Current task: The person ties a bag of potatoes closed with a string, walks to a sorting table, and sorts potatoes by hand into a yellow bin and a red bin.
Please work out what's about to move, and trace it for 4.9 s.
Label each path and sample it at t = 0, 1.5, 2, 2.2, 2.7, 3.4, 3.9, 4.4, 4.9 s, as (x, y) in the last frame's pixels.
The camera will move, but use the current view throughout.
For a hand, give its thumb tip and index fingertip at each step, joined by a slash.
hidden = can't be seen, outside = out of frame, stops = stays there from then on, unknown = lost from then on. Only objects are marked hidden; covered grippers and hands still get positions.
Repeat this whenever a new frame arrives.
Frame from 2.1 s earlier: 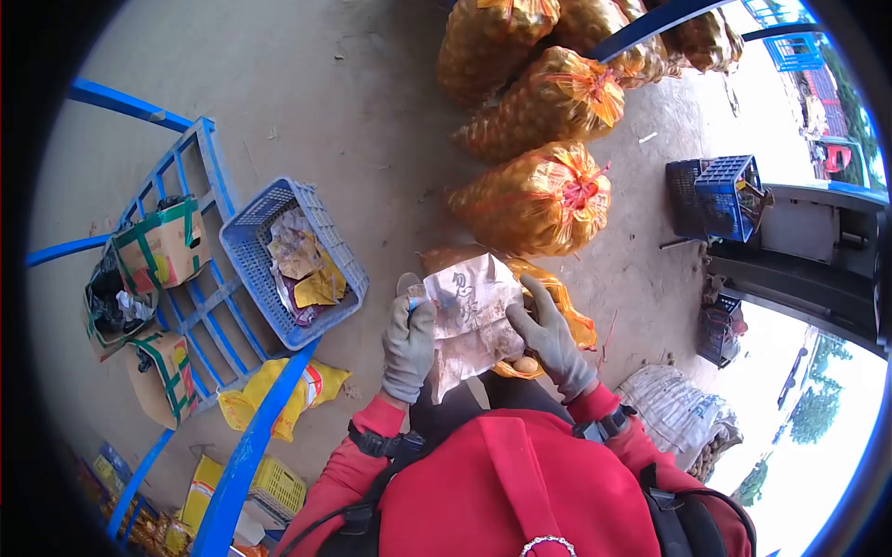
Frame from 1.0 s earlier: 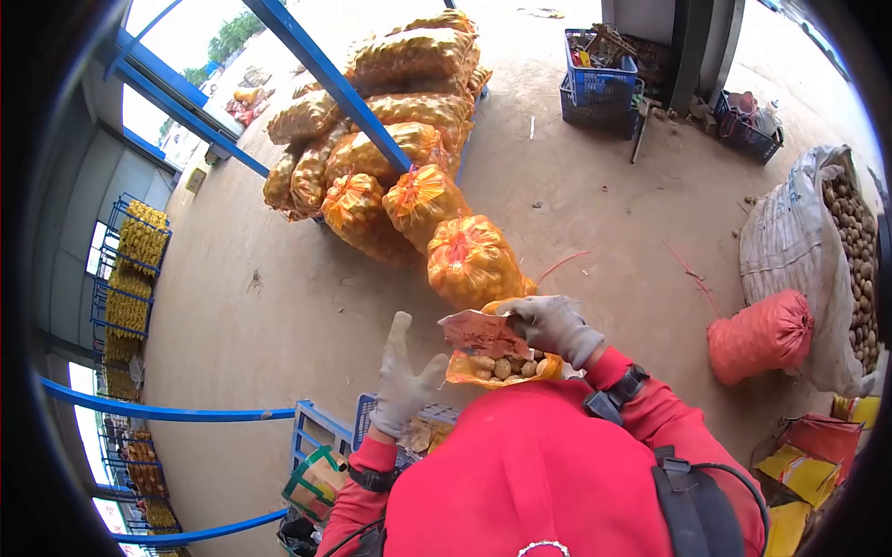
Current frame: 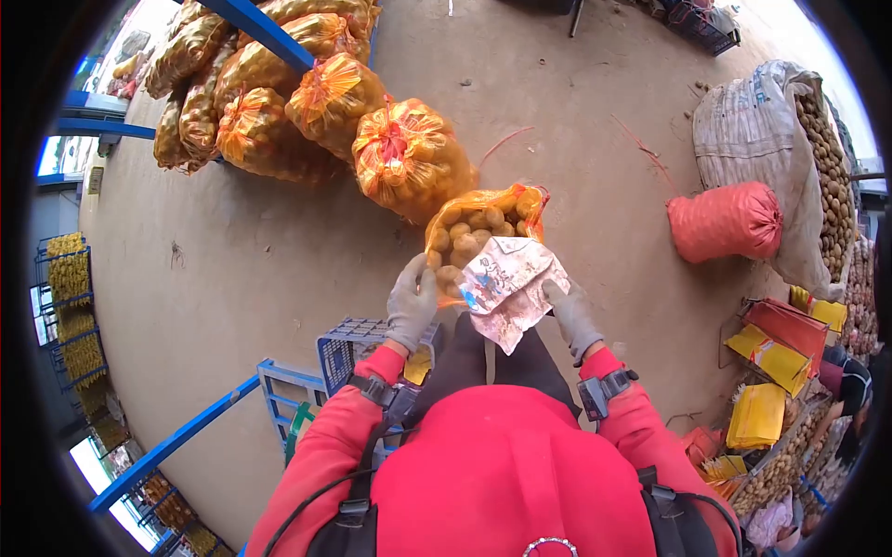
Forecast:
crumpled printed paper sheet: (511, 288) (475, 227) (473, 231) (473, 231) (473, 231) (473, 231) (473, 231) (411, 243) (355, 295)
orange mesh bag of potatoes: (481, 237) (481, 237) (477, 238) (477, 238) (479, 232) (484, 227) (482, 223) (395, 223) (333, 277)
red tie string: hidden hidden hidden hidden hidden (499, 237) (477, 259) (419, 269) (363, 338)
left hand: (430, 274)/(423, 260) (483, 274)/(472, 245) (421, 288)/(426, 294) (424, 274)/(431, 276) (460, 250)/(466, 246) (495, 255)/(498, 247) (503, 267)/(526, 270) (379, 257)/(399, 268) (320, 313)/(332, 341)
right hand: (546, 283)/(545, 275) (546, 205)/(554, 195) (541, 203)/(543, 216) (542, 206)/(544, 217) (533, 218)/(530, 231) (499, 244)/(499, 241) (474, 247)/(472, 240) (456, 258)/(449, 274) (402, 332)/(394, 343)

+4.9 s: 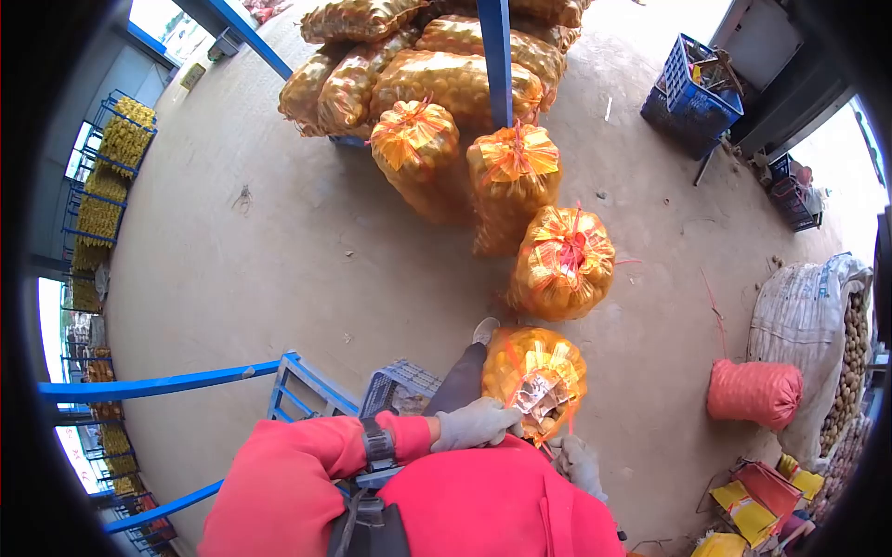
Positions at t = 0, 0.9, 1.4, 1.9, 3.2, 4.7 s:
crumpled printed paper sheet: (537, 397) (359, 298) (337, 215) (296, 187) (323, 167) hidden
orange mesh bag of potatoes: (535, 379) (336, 280) (335, 190) (286, 163) (323, 147) (335, 153)
red tie string: (541, 439) (392, 316) (310, 217) hidden (316, 171) (338, 152)
left hand: (524, 411)/(516, 435) (326, 315)/(333, 338) (304, 218)/(317, 230) (274, 166)/(274, 182) (303, 173)/(311, 182) (352, 144)/(353, 144)
right hand: (565, 439)/(553, 446) (413, 332)/(404, 343) (362, 207)/(358, 217) (316, 194)/(311, 202) (336, 176)/(340, 159) (329, 169)/(326, 169)

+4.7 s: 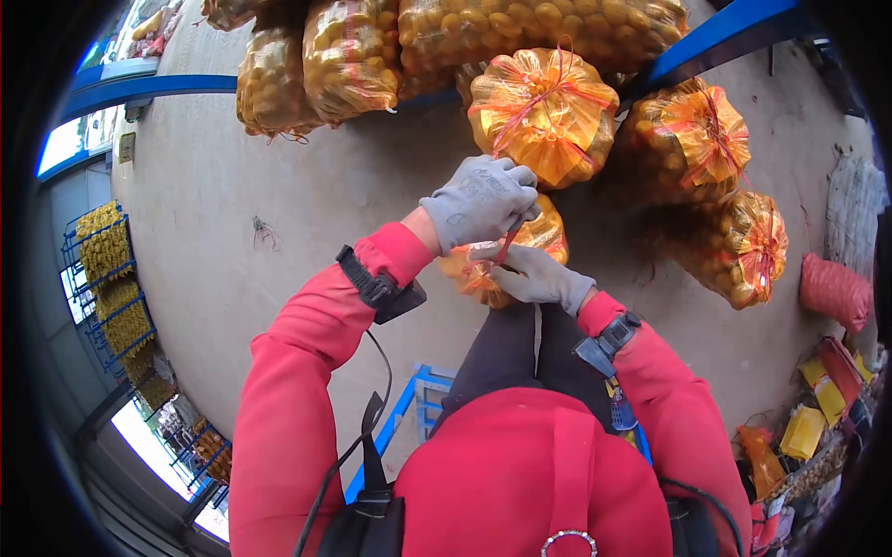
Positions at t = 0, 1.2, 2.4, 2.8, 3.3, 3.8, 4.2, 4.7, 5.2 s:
orange mesh bag of potatoes: (509, 251) (485, 227) (509, 247) (517, 261) (515, 289) (535, 285) (529, 284) (522, 275) (521, 276)
red tie string: (507, 242) (478, 254) (489, 269) (509, 268) (533, 300) (526, 281) (520, 265) (524, 293) (525, 300)
left hand: (530, 217)/(526, 212) (469, 225)/(472, 220) (469, 168)/(469, 162) (503, 180)/(503, 170) (526, 307)/(529, 305) (536, 276)/(533, 249) (513, 274)/(532, 242) (520, 298)/(542, 274) (521, 279)/(537, 280)
right hand: (493, 268)/(477, 262) (491, 276)/(478, 260) (473, 314)/(478, 318) (522, 316)/(513, 327) (556, 315)/(568, 293) (504, 269)/(506, 263) (517, 279)/(516, 285) (532, 305)/(525, 301) (548, 313)/(534, 305)

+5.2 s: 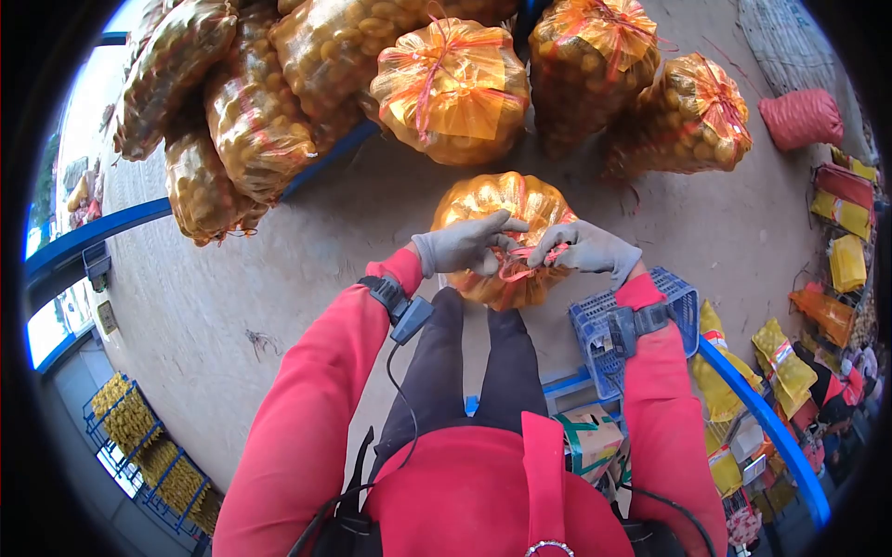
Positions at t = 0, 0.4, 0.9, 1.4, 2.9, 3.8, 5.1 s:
orange mesh bag of potatoes: (505, 237) (503, 237) (500, 241) (515, 241) (509, 240) (512, 236) (419, 238)
red tie string: (523, 259) (538, 247) (526, 258) (506, 266) (511, 250) (508, 251) (404, 251)
left hand: (506, 237)/(524, 234) (531, 254)/(526, 238) (513, 234)/(533, 239) (510, 224)/(514, 228) (496, 164)/(495, 155) (472, 239)/(463, 191) (386, 292)/(382, 285)
right hand: (553, 260)/(534, 259) (535, 253)/(529, 245) (513, 264)/(515, 252) (507, 299)/(504, 285) (507, 306)/(508, 301) (557, 230)/(582, 216) (429, 293)/(429, 284)

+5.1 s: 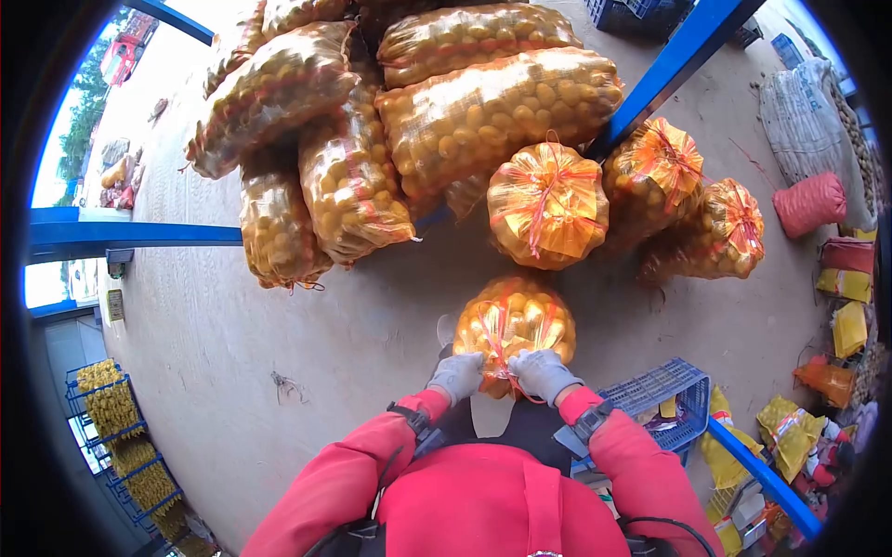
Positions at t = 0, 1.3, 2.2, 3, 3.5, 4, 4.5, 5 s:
orange mesh bag of potatoes: (513, 331) (480, 308) (457, 215) (555, 319) hidden hidden hidden hidden
red tie string: (502, 341) (473, 312) (440, 207) hidden hidden hidden hidden hidden
left hand: (482, 373)/(478, 367) (451, 314)/(452, 308) (428, 233)/(423, 205) (574, 272)/(557, 253) (723, 266)/(709, 263) (801, 341)/(794, 337) (816, 256)/(812, 256) (853, 302)/(851, 301)
right hand: (520, 377)/(520, 369) (489, 332)/(491, 324) (456, 261)/(472, 223) (527, 511)/(521, 511) (733, 409)/(729, 404) (754, 423)/(747, 423) (837, 362)/(833, 361) (805, 396)/(800, 397)

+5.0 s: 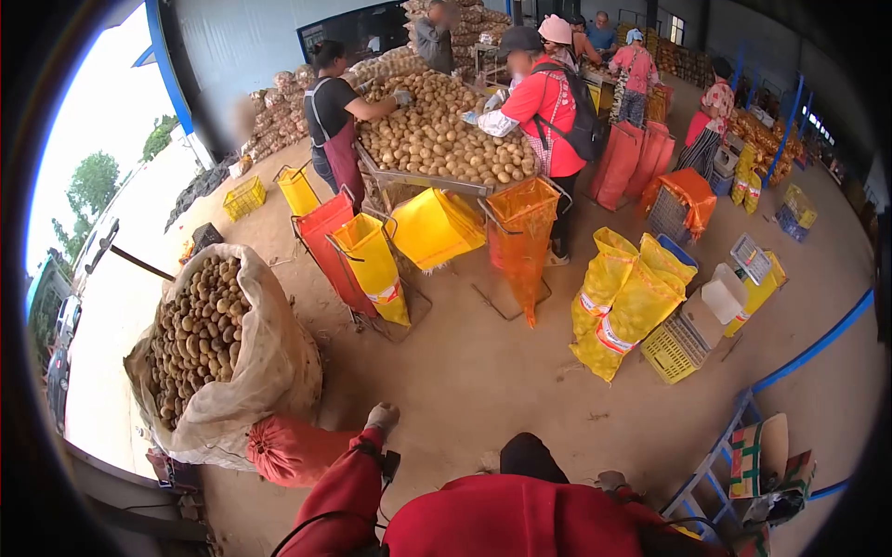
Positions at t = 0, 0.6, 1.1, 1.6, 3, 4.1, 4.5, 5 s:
left hand: (395, 407)/(398, 410) (380, 185)/(379, 183) (345, 113)/(348, 110) (445, 193)/(448, 193) (447, 177)/(450, 171) (425, 152)/(428, 149) (448, 157)/(448, 151) (413, 166)/(412, 167)
right hand: (592, 479)/(595, 480) (411, 196)/(381, 190) (347, 124)/(334, 130) (454, 164)/(455, 165) (460, 168)/(459, 160) (501, 177)/(502, 175) (475, 145)/(477, 140) (477, 164)/(479, 158)

